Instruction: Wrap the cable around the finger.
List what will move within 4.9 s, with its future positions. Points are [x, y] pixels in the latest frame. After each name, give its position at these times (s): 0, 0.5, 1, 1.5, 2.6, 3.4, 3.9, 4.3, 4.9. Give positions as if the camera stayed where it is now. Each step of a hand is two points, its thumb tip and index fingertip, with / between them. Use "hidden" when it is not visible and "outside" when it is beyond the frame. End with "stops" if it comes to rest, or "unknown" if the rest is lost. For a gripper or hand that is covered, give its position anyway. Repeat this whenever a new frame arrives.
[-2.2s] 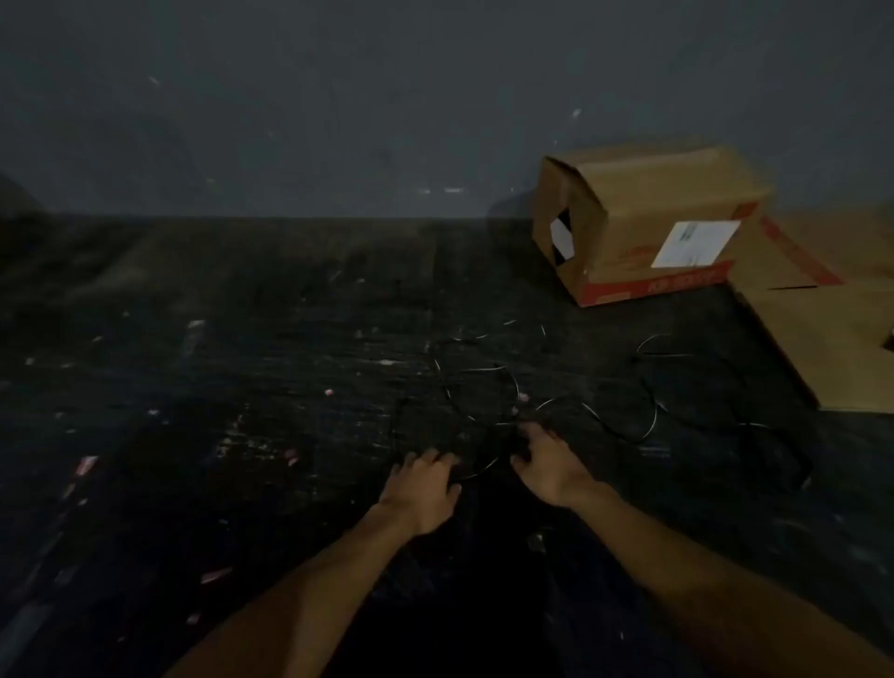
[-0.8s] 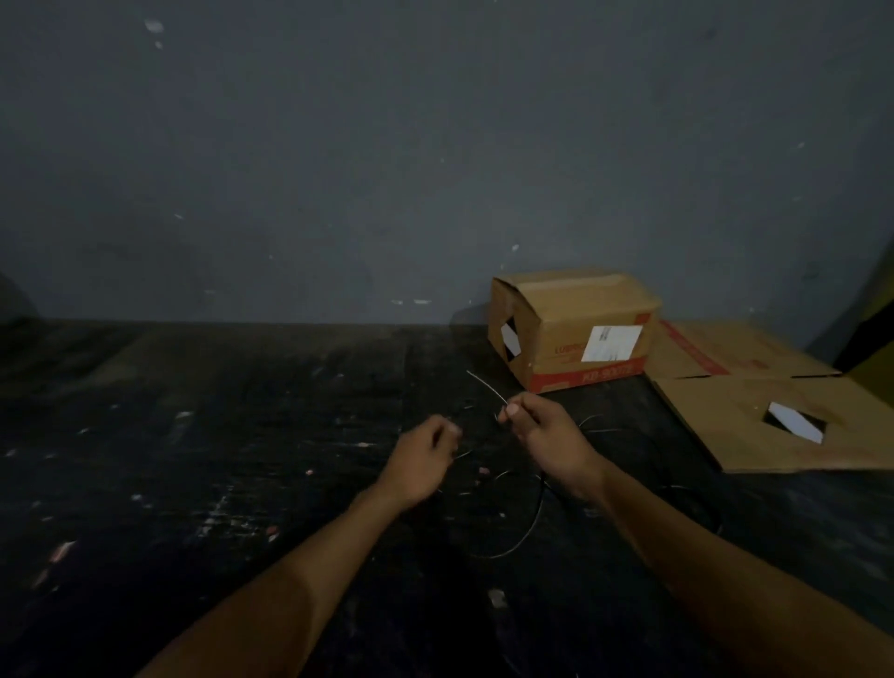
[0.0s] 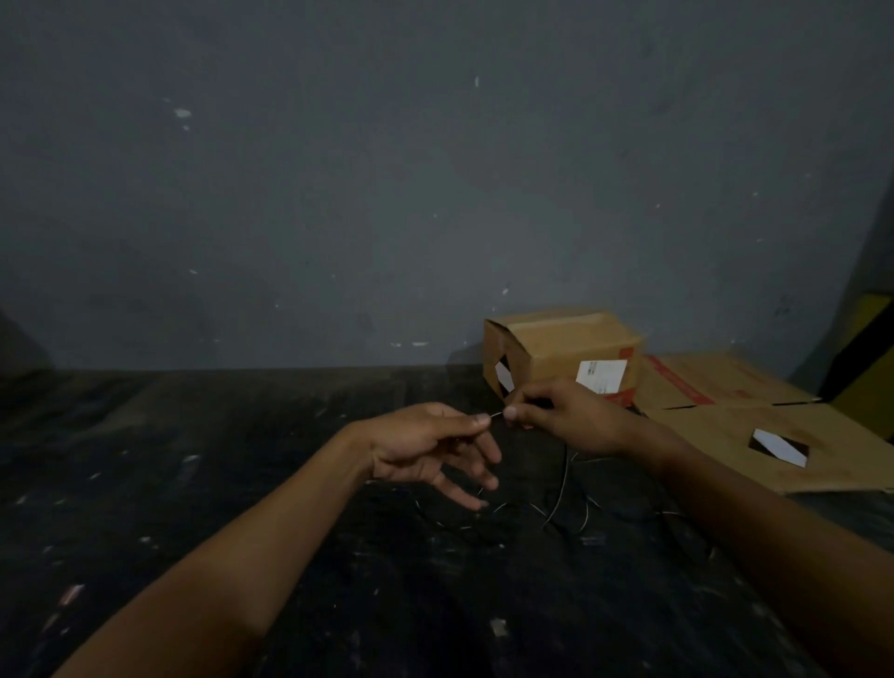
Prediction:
black cable: [559, 489] [555, 480] [465, 446] [466, 426] [474, 411] [427, 425] [477, 452] [479, 453] [457, 400]
left hand: [490, 424]/[498, 461] [487, 368]/[529, 360] [460, 315]/[487, 302] [453, 389]/[477, 380] [485, 360]/[532, 350] [431, 375]/[465, 366] [485, 424]/[526, 423] [491, 404]/[540, 397] [455, 347]/[496, 329]
right hand: [503, 409]/[503, 422] [521, 388]/[507, 402] [453, 471]/[439, 476] [488, 397]/[483, 394] [492, 466]/[476, 478] [464, 461]/[464, 486] [504, 353]/[508, 354] [532, 401]/[518, 406] [448, 497]/[440, 520]

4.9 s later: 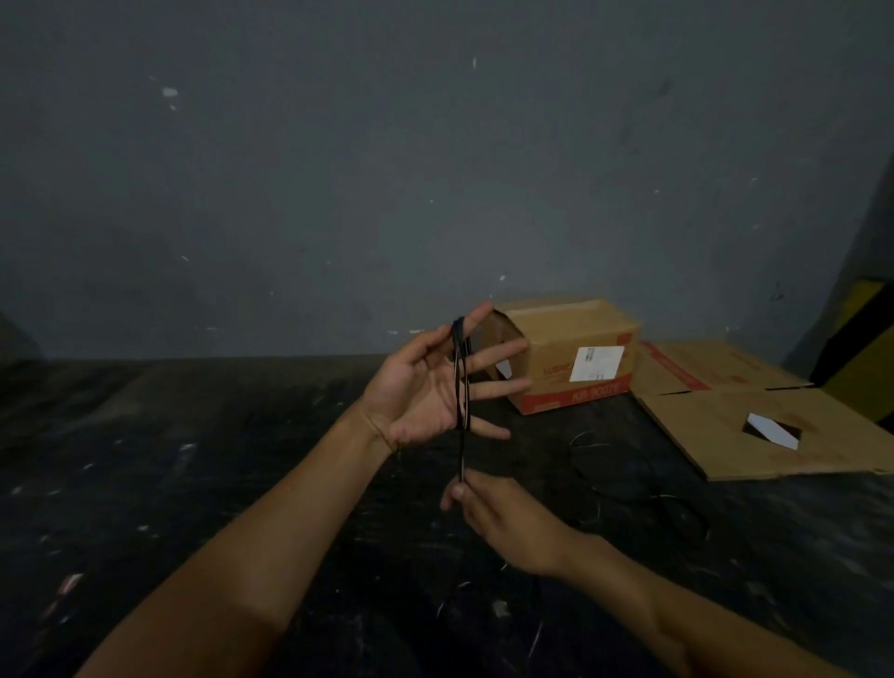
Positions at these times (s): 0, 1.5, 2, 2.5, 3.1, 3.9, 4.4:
black cable: [461, 384] [457, 392] [438, 371] [433, 386] [464, 442] [437, 369] [439, 388]
left hand: [461, 330]/[502, 313] [464, 346]/[514, 331] [430, 327]/[467, 311] [428, 344]/[458, 331] [476, 401]/[520, 397] [433, 326]/[471, 309] [434, 346]/[467, 333]
right hand: [453, 482]/[445, 504] [497, 418]/[469, 413] [440, 460]/[427, 490] [450, 430]/[460, 456] [495, 350]/[499, 357] [430, 468]/[417, 493] [437, 452]/[440, 470]

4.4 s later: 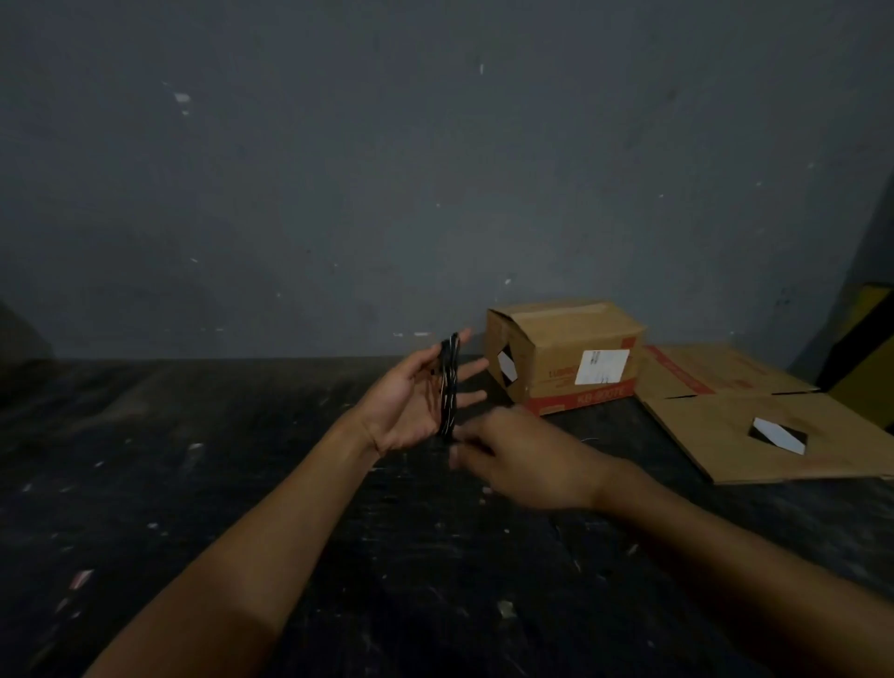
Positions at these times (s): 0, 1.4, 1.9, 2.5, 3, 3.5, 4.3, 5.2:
black cable: [448, 387] [471, 379] [448, 382] [470, 425] [482, 410] [465, 355] [443, 406] [468, 395]
left hand: [444, 347]/[476, 335] [476, 337]/[518, 325] [446, 340]/[479, 327] [478, 385]/[508, 386] [494, 371]/[534, 365] [468, 310]/[512, 296] [446, 367]/[476, 360] [481, 354]/[530, 345]
right hand: [447, 450]/[450, 468] [455, 465]/[454, 499] [447, 460]/[449, 495] [487, 338]/[503, 359] [512, 373]/[493, 387] [445, 479]/[449, 512] [463, 417]/[476, 446] [513, 397]/[499, 405]

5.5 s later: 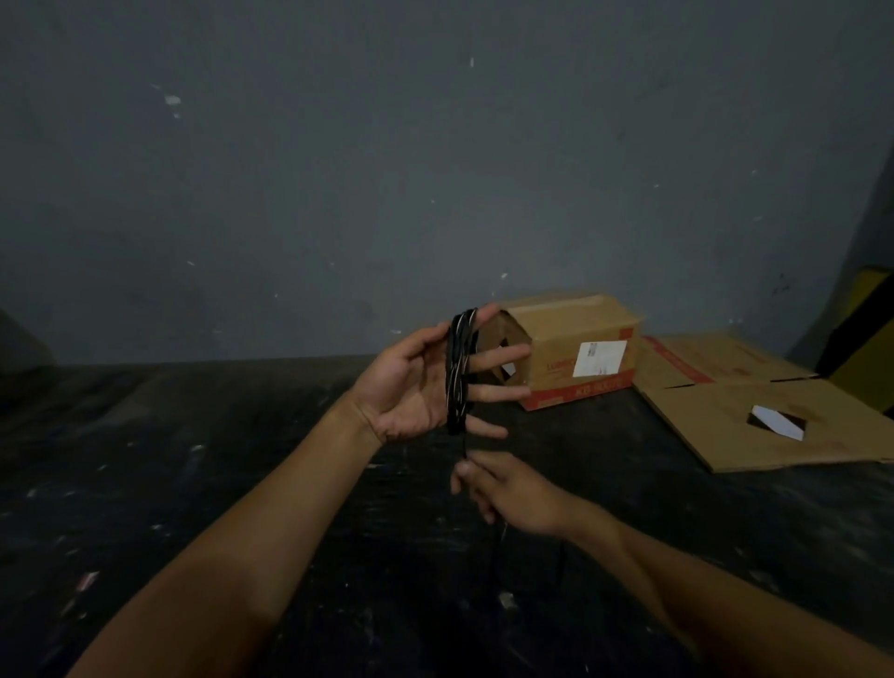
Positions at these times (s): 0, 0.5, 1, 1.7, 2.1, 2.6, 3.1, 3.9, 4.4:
black cable: [460, 370] [441, 371] [452, 398] [472, 416] [470, 371] [444, 376] [465, 407] [469, 390] [454, 346]
left hand: [463, 329]/[510, 317] [436, 330]/[472, 317] [461, 360]/[495, 362] [489, 374]/[535, 372] [478, 328]/[528, 319] [439, 334]/[477, 322] [473, 368]/[506, 376] [481, 351]/[536, 343] [442, 305]/[482, 284]
right hand: [457, 458]/[455, 490] [432, 472]/[439, 510] [480, 340]/[503, 364] [512, 340]/[515, 358] [472, 443]/[453, 459] [444, 470]/[441, 499] [495, 380]/[504, 380] [540, 362]/[516, 354] [468, 438]/[456, 438]

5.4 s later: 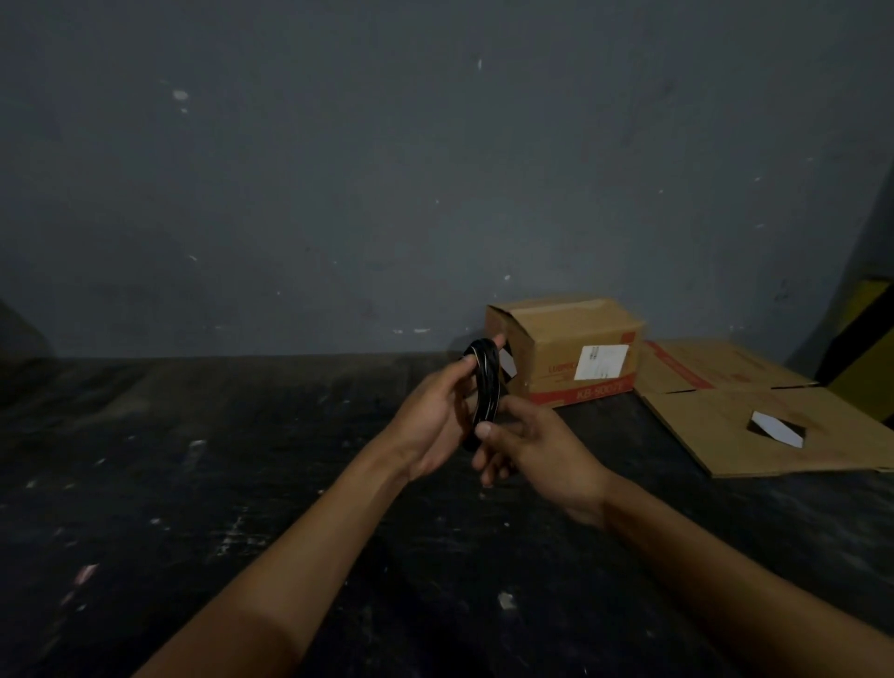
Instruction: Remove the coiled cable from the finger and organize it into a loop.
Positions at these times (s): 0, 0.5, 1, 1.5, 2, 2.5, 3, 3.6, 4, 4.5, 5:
black cable: [485, 382] [508, 396] [530, 440] [566, 537] [562, 634] [540, 649] [533, 628] [537, 614] [536, 594] [528, 547] [528, 541]
small black cable tie: hidden hidden hidden outside outside [646, 655] [539, 556] [549, 549] [545, 537] [534, 508] [533, 505]
left hand: [466, 353]/[501, 337] [480, 376]/[504, 381] [520, 498]/[519, 453] [549, 549]/[554, 558] [551, 599]/[548, 619] [526, 585]/[532, 614] [518, 555]/[523, 554] [535, 534]/[530, 554] [526, 521]/[524, 541] [516, 494]/[512, 511] [514, 493]/[512, 509]
right hand: [478, 426]/[466, 419] [509, 418]/[495, 429] [538, 448]/[527, 453] [572, 526]/[569, 527] outside [644, 672]/[638, 666] [552, 590]/[538, 570] [549, 568]/[544, 536] [559, 546]/[549, 545] [538, 523]/[539, 539] [533, 540]/[529, 540]

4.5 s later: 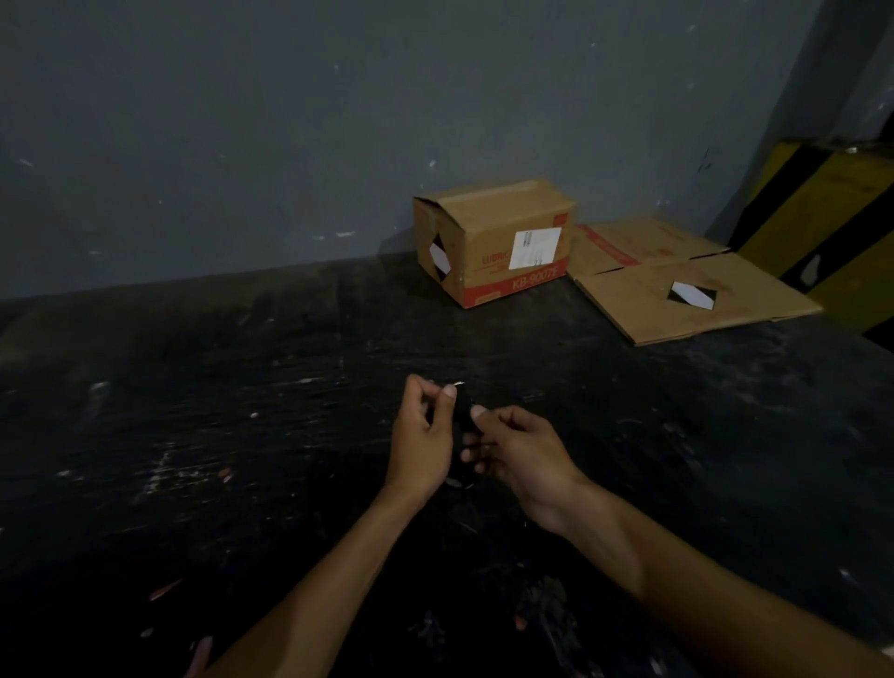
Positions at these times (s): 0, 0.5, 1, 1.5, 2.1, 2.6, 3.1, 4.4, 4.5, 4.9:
black cable: [462, 433] [462, 427] [456, 420] [475, 432] [474, 430] [479, 451] [467, 467] [503, 443] [511, 453] [512, 486]
small black cable tie: [461, 394] [459, 392] [453, 423] [467, 399] [458, 391] [478, 420] [475, 441] [560, 457] [565, 468] [561, 505]
left hand: [447, 385]/[444, 402] [446, 384]/[444, 400] [424, 369]/[429, 388] [456, 390]/[458, 408] [453, 400]/[457, 416] [467, 425]/[466, 440] [464, 432]/[463, 452] [475, 417]/[483, 415] [483, 425]/[492, 423] [494, 455]/[501, 453]
right hand: [471, 409]/[473, 424] [467, 426]/[463, 426] [461, 448]/[461, 453] [462, 430]/[451, 433] [472, 430]/[469, 427] [485, 425]/[497, 404] [478, 451]/[468, 436] [599, 502]/[602, 498] [625, 549]/[628, 543] [636, 592]/[635, 581]

